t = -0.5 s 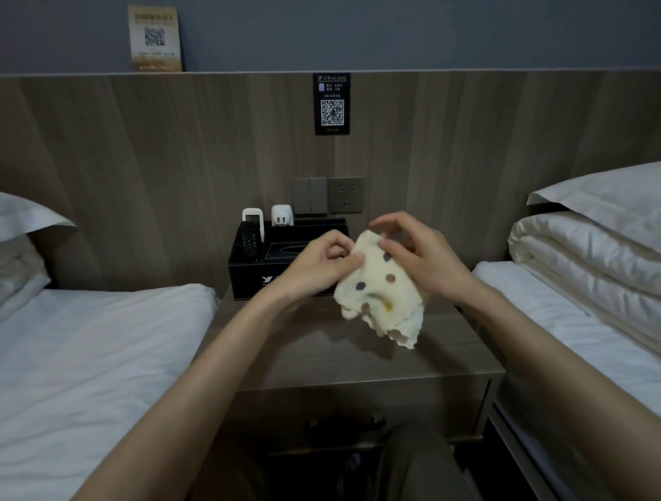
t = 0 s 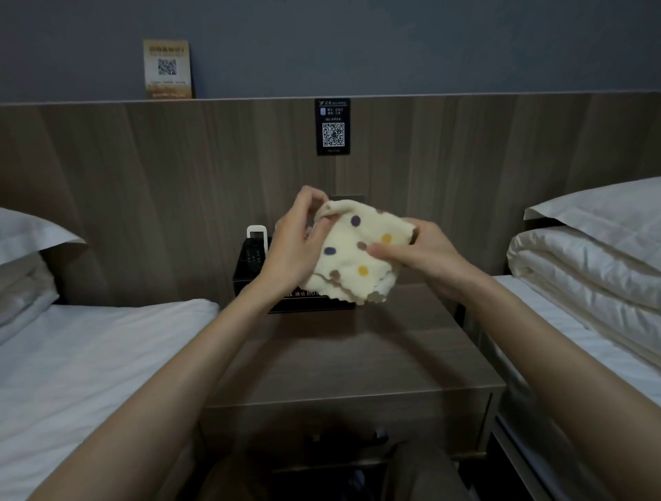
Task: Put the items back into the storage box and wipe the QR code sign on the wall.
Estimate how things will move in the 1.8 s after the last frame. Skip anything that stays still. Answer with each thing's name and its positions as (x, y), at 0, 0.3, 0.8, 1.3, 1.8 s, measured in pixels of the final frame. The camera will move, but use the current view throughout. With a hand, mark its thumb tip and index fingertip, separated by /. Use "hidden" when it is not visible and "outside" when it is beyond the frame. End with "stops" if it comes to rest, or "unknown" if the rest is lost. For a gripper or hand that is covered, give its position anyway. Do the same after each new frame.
cream polka-dot cloth: (356, 251) (373, 201) (405, 105) (365, 50) (357, 91)
left hand: (333, 211)/(330, 208) (332, 178)/(322, 167) (315, 147)/(309, 120) (312, 138)/(312, 107) (303, 143)/(309, 111)
right hand: (366, 252)/(373, 238) (390, 188)/(390, 183) (421, 91)/(416, 94) (379, 60)/(375, 37) (369, 93)/(365, 89)

